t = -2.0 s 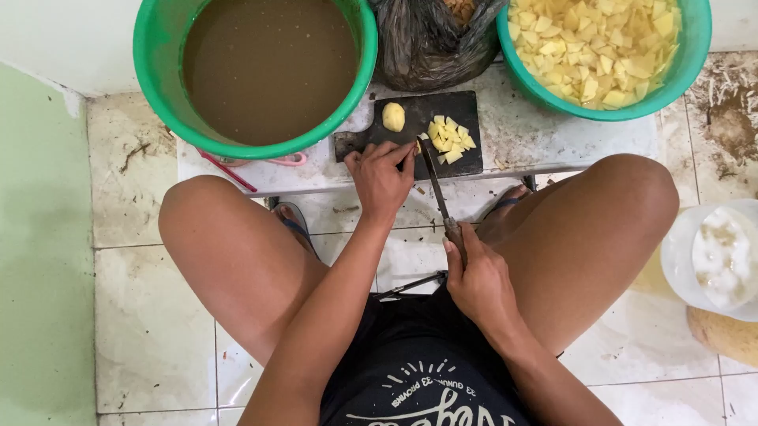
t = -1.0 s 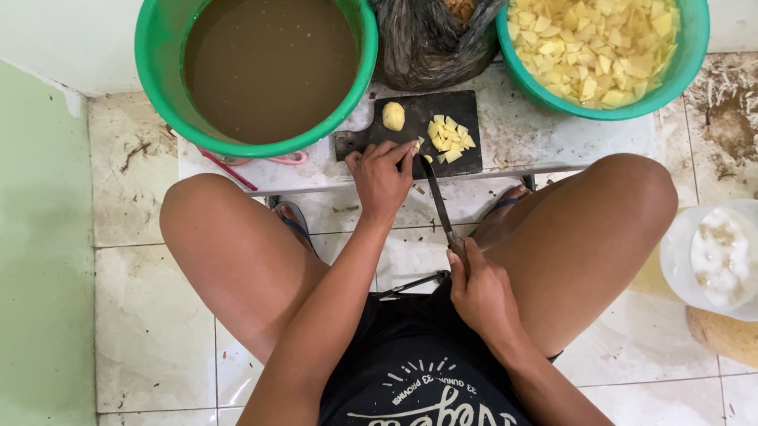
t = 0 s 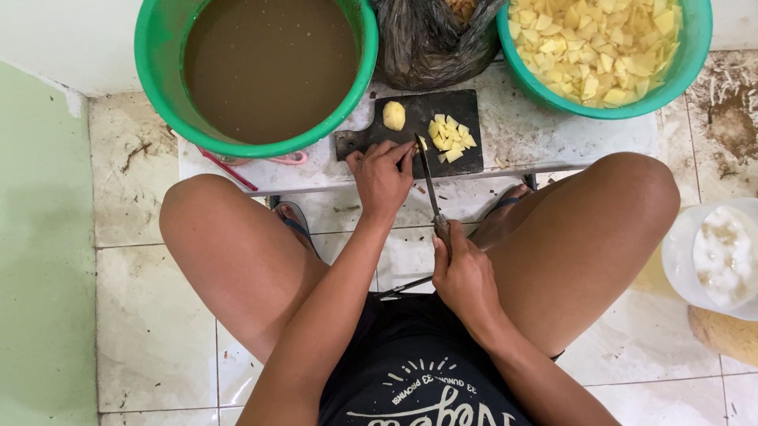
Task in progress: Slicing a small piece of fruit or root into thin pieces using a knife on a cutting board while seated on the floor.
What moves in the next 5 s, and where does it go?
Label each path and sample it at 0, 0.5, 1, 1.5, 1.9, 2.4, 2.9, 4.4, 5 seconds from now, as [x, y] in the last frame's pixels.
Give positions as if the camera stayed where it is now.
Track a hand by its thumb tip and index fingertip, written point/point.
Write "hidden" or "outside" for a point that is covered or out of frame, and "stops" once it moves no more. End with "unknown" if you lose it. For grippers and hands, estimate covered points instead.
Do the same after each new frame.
kitchen knife: [435, 205] [448, 216] [445, 205] [440, 206] [432, 202] [447, 215] [437, 206] [441, 208] [434, 205]
right hand: [433, 240]/[448, 219] [449, 246]/[462, 229] [450, 239]/[460, 223] [441, 240]/[455, 220] [433, 231]/[445, 213] [447, 244]/[459, 224] [440, 241]/[451, 220] [443, 243]/[455, 224] [433, 235]/[446, 215]

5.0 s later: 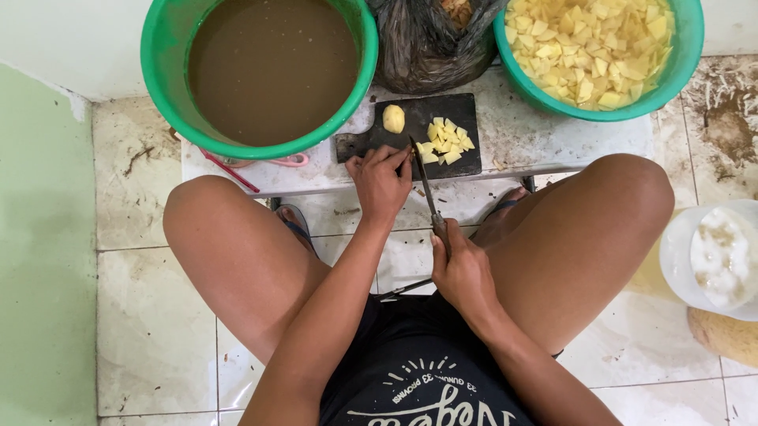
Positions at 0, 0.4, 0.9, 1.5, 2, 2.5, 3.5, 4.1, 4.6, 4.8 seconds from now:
kitchen knife: [432, 207] [442, 221] [443, 214] [437, 210] [430, 208] [445, 223] [434, 211] [446, 224] [437, 218] [433, 212]
right hand: [432, 236]/[445, 217] [445, 246]/[459, 231] [446, 244]/[458, 229] [441, 242]/[452, 224] [431, 236]/[444, 218] [446, 252]/[459, 236] [435, 239]/[446, 222] [446, 254]/[461, 237] [440, 246]/[452, 228] [438, 244]/[449, 226]

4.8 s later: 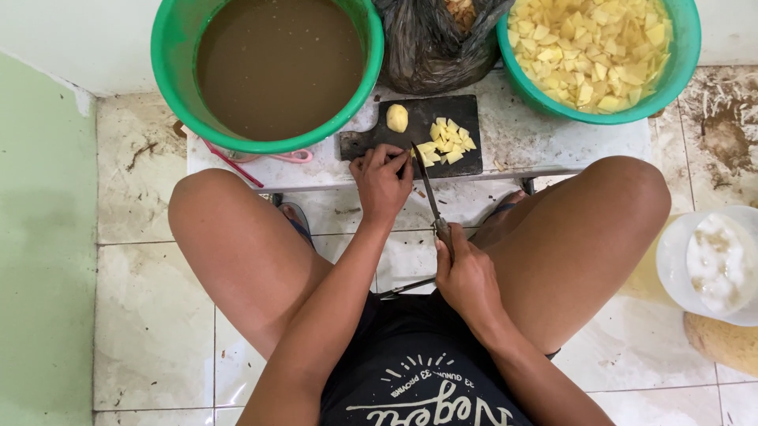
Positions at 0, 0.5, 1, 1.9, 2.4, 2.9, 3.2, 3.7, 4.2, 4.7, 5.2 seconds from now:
kitchen knife: [435, 209] [438, 218] [439, 213] [438, 212] [430, 204] [436, 208] [449, 202] [482, 192] [453, 209] [458, 193] [443, 186]
left hand: [408, 154]/[410, 153] [407, 154]/[409, 153] [407, 155]/[409, 153] [409, 155]/[409, 153] [408, 155]/[409, 152] [401, 151]/[403, 149] [404, 152]/[409, 143] [429, 158]/[432, 141] [385, 147]/[390, 127] [391, 149]/[395, 135] [393, 150]/[397, 138]
right hand: [439, 241]/[450, 224] [440, 246]/[452, 231] [442, 245]/[455, 227] [441, 241]/[452, 222] [432, 233]/[443, 217] [439, 235]/[450, 216] [448, 229]/[461, 204] [493, 231]/[501, 201] [456, 229]/[464, 207] [464, 217]/[472, 200] [452, 213]/[459, 196]

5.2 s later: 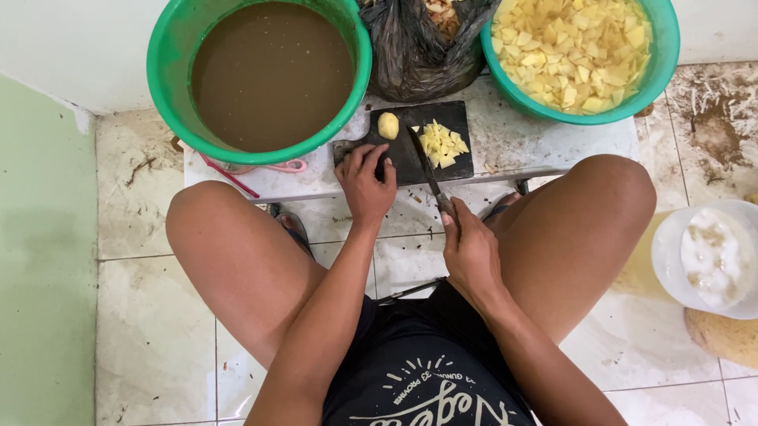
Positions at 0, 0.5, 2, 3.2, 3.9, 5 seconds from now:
kitchen knife: [436, 189] [438, 192] [440, 192] [439, 190] [438, 194] [437, 205]
peeled potato wedge: hidden hidden [403, 132] [398, 158] [398, 154] [405, 153]
left hand: [387, 157]/[390, 145] [384, 144]/[383, 130] [393, 137]/[396, 123] [396, 159]/[396, 153] [398, 157]/[398, 149] [401, 155]/[405, 152]
right hand: [446, 216]/[452, 199] [448, 221]/[455, 202] [447, 224]/[456, 202] [454, 224]/[457, 202] [451, 226]/[455, 206] [448, 238]/[454, 216]

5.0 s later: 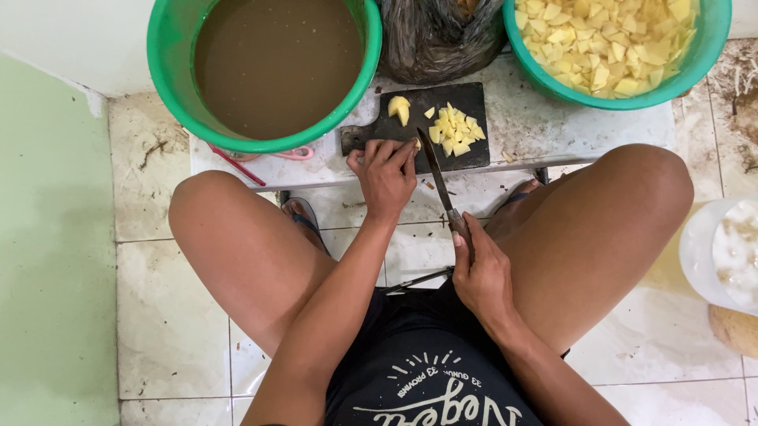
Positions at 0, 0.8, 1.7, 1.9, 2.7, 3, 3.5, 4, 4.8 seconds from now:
right hand: [457, 236]/[464, 213] [445, 244]/[454, 218] [451, 248]/[460, 225] [450, 246]/[461, 221] [439, 234]/[449, 210] [442, 244]/[452, 220] [456, 237]/[466, 211] [448, 241]/[456, 216] [440, 237]/[449, 213]

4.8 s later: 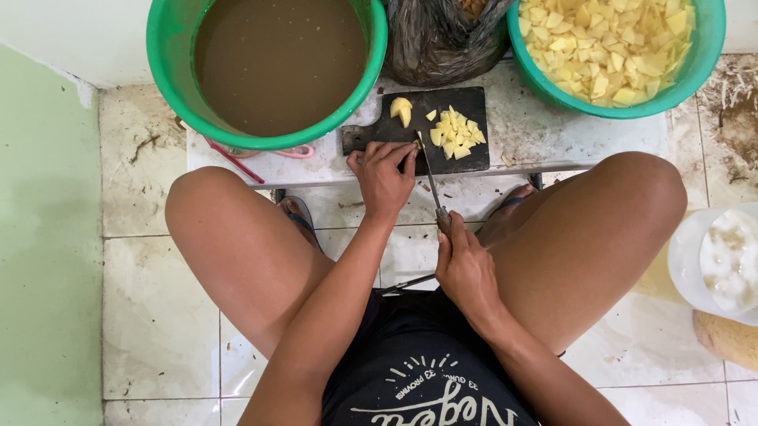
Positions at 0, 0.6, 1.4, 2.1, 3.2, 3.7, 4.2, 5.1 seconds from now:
kitchen knife: [437, 202] [463, 205] [485, 213] [441, 204] [438, 206] [434, 200] [444, 215] [434, 206]
left hand: [413, 147]/[415, 143] [416, 151]/[418, 143] [434, 152]/[431, 136] [410, 147]/[411, 145] stops
right hand: [441, 237]/[450, 214] [468, 240]/[479, 213] [493, 254]/[508, 228] [449, 241]/[456, 215] [446, 245]/[450, 218] [438, 234]/[445, 210] [450, 252]/[457, 227] [439, 240]/[447, 216]

